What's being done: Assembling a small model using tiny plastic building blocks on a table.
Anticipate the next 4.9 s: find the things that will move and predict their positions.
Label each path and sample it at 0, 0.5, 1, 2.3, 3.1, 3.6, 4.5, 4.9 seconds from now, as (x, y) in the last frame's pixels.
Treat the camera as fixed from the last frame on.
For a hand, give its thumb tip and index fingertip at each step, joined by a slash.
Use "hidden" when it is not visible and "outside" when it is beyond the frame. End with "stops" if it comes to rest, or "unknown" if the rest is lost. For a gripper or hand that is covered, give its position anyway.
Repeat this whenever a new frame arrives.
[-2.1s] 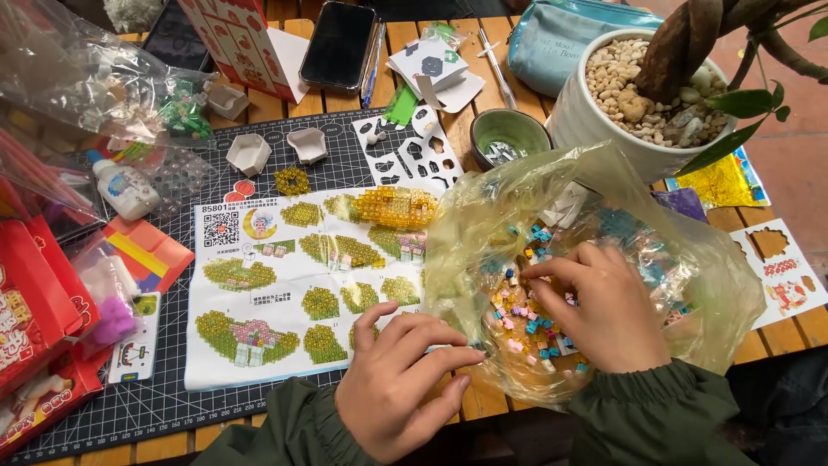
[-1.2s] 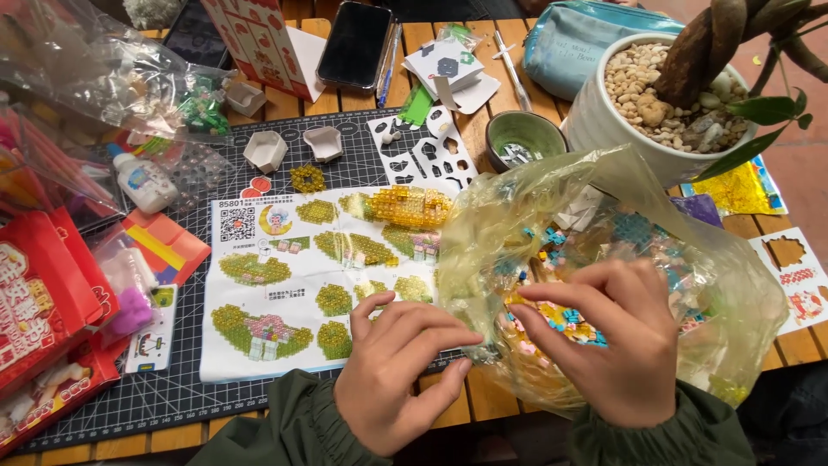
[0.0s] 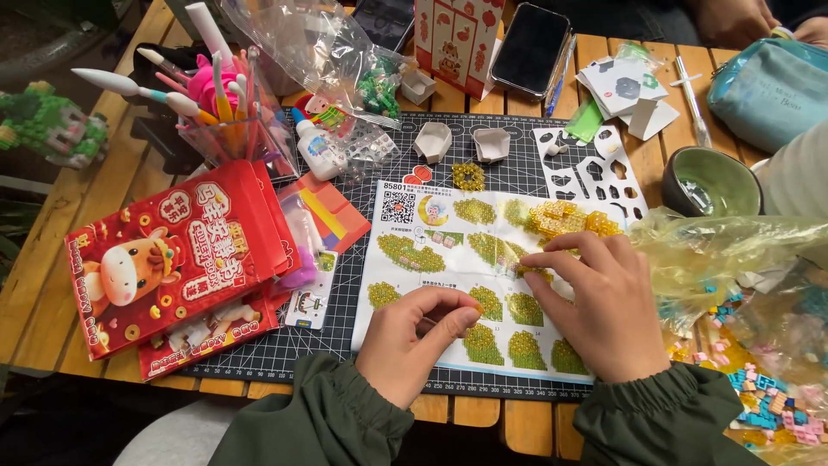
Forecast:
tiny translucent yellow block: (480, 311) (495, 306) (506, 324) (494, 324) (492, 316) (495, 319) (499, 322) (503, 325)
small translucent yellow block piece: (521, 269) (519, 305) (518, 324) (503, 326) (498, 320) (500, 322) (503, 325) (507, 328)
left hand: (473, 316)/(480, 308) (487, 315)/(492, 303) (490, 330)/(499, 316) (483, 326)/(492, 320) (486, 321)/(492, 314) (491, 324)/(492, 323) (493, 328)/(500, 319) (494, 327)/(502, 320)
right hand: (530, 280)/(529, 266) (524, 313)/(520, 296) (523, 331)/(511, 315) (517, 333)/(504, 311) (503, 324)/(502, 311) (499, 327)/(498, 318) (510, 337)/(506, 316) (518, 337)/(515, 326)

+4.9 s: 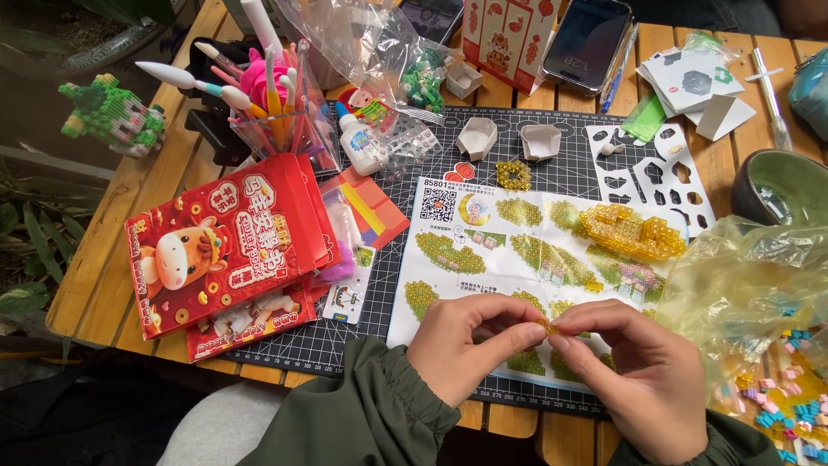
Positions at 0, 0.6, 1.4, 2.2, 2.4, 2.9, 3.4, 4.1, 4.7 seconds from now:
tiny translucent yellow block: (547, 329) (553, 333) (549, 324) (562, 345) (566, 346) (567, 345) (560, 328) (566, 335) (566, 338)
small translucent yellow block piece: (551, 331) (560, 336) (560, 332) (574, 350) (577, 352) (578, 350) (569, 335) (573, 338) (573, 341)
left hand: (539, 330)/(546, 323) (547, 337)/(552, 325) (537, 334)/(545, 314) (545, 353)/(558, 328) (547, 357)/(562, 328) (554, 355)/(561, 327) (547, 338)/(554, 321) (552, 340)/(559, 332) (554, 342)/(562, 334)
right hand: (562, 342)/(559, 330) (565, 349)/(572, 343) (558, 345)/(560, 322) (570, 362)/(571, 339) (572, 363)/(576, 339) (572, 361)/(578, 339) (575, 348)/(571, 335) (583, 346)/(567, 329) (586, 349)/(563, 335)

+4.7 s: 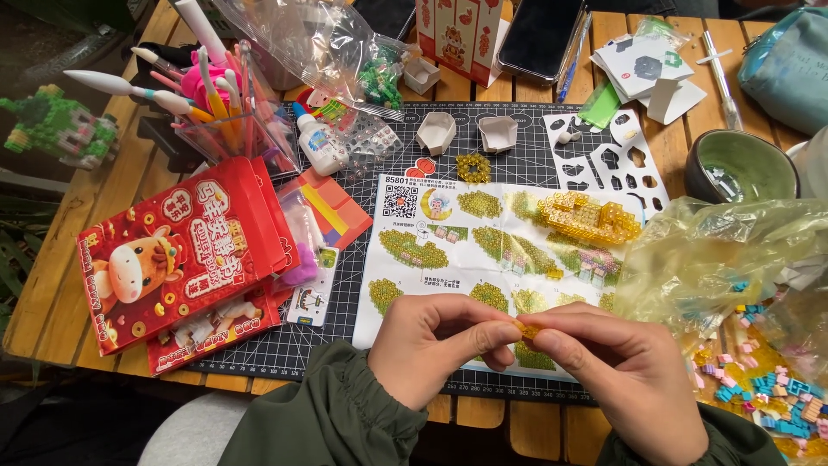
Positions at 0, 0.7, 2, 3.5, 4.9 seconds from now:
tiny translucent yellow block: (523, 329) (523, 329) (523, 333) (537, 344) (557, 350)
small translucent yellow block piece: (529, 331) (530, 332) (531, 337) (546, 345) (565, 352)
left hand: (508, 333)/(518, 325) (508, 335)/(518, 327) (513, 343)/(521, 320) (527, 352)/(540, 325) (538, 355)/(559, 333)
right hand: (543, 338)/(522, 326) (540, 340)/(521, 323) (535, 348)/(530, 329) (556, 352)/(543, 336) (571, 358)/(554, 342)

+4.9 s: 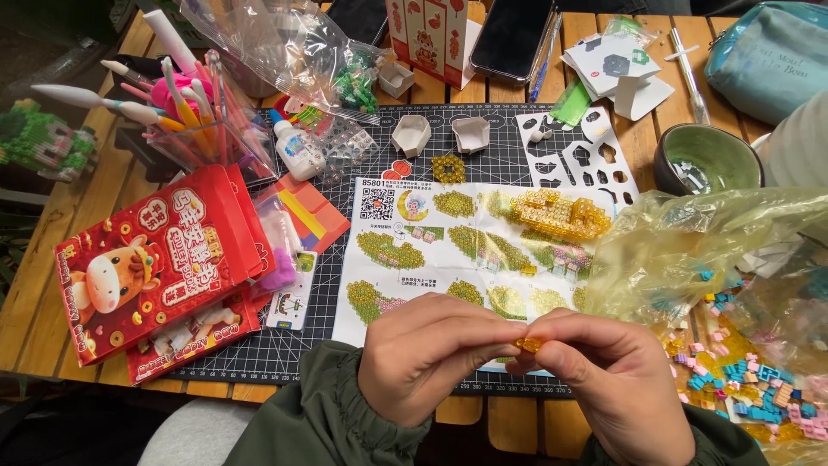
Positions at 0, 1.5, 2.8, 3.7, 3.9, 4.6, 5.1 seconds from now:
tiny translucent yellow block: (525, 343) (514, 327) (523, 340) (515, 325) (507, 334) (506, 339) (515, 314)
small translucent yellow block piece: (533, 344) (521, 330) (530, 341) (519, 326) (511, 335) (510, 340) (520, 316)
left hand: (501, 348)/(520, 325) (504, 334)/(509, 308) (509, 341)/(519, 321) (503, 332)/(515, 310) (502, 345)/(512, 318) (497, 347)/(509, 325) (484, 313)/(495, 281)
right hand: (543, 351)/(527, 336) (524, 337)/(518, 324) (541, 348)/(520, 331) (527, 328)/(506, 315) (517, 337)/(501, 324) (513, 344)/(502, 332) (526, 332)/(519, 314)

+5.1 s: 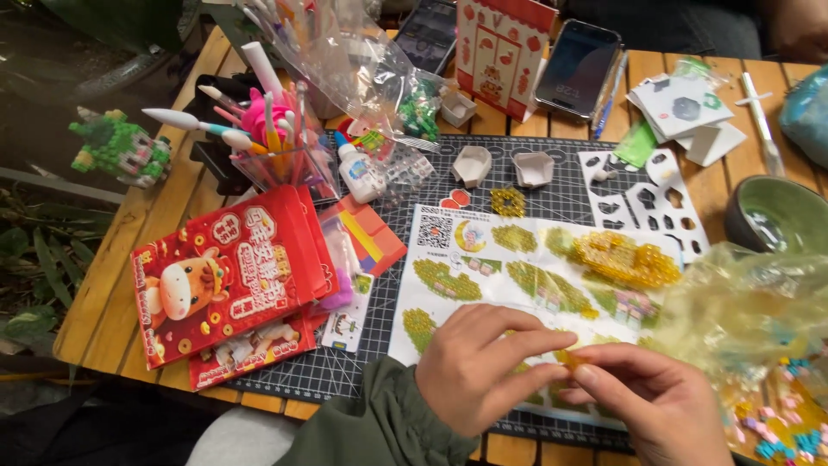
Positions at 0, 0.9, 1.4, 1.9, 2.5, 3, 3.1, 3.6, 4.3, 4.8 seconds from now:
tiny translucent yellow block: (571, 360) (521, 326) (517, 324) (514, 324) (516, 325) (521, 332) (521, 333) (529, 336) stops
small translucent yellow block piece: (576, 362) (530, 330) (524, 328) (521, 328) (522, 330) (526, 335) (526, 335) (535, 338) stops
left hand: (559, 367)/(570, 335) (528, 377)/(490, 298) (522, 378)/(486, 298) (502, 343)/(503, 288) (508, 322)/(511, 321) (509, 324)/(511, 328) (510, 324)/(510, 328) (514, 324)/(514, 335) (518, 328)/(518, 344) (517, 331)/(518, 345)
right hand: (582, 380)/(575, 360) (529, 348)/(526, 329) (524, 341)/(520, 324) (522, 343)/(520, 325) (525, 347)/(520, 327) (525, 354)/(529, 333) (526, 354)/(528, 334) (546, 352)/(538, 339) (547, 352)/(539, 344) (545, 352)/(537, 347)

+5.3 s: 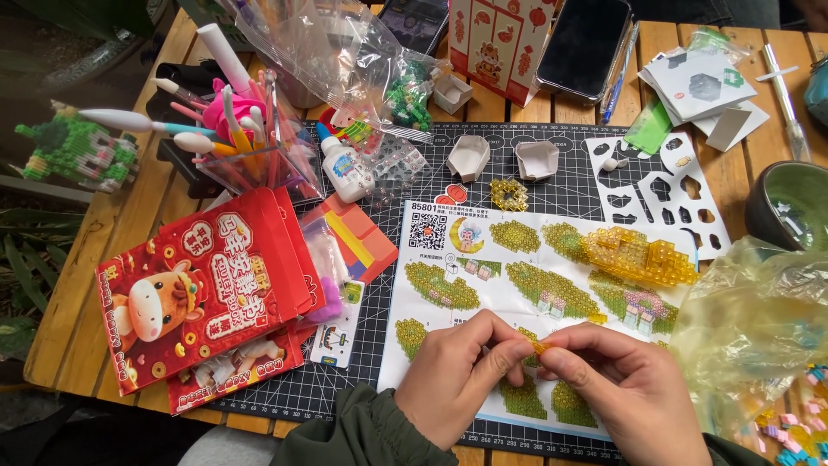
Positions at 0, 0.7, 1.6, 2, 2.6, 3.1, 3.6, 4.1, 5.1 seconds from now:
small translucent yellow block piece: (542, 348) (542, 348) (541, 354) (540, 354) (540, 355) (542, 359) (554, 360) (552, 361) (545, 355)
left hand: (523, 346)/(522, 357) (522, 345)/(521, 357) (523, 351)/(520, 359) (521, 356)/(517, 355) (521, 359)/(517, 358) (522, 367)/(520, 363) (532, 356)/(534, 349) (529, 358)/(533, 348) (525, 358)/(536, 346)
right hand: (551, 358)/(541, 352) (546, 361)/(541, 350) (542, 367)/(538, 356) (543, 368)/(540, 355) (543, 369)/(539, 355) (549, 373)/(542, 358) (551, 377)/(552, 360) (547, 374)/(549, 355) (547, 367)/(546, 349)

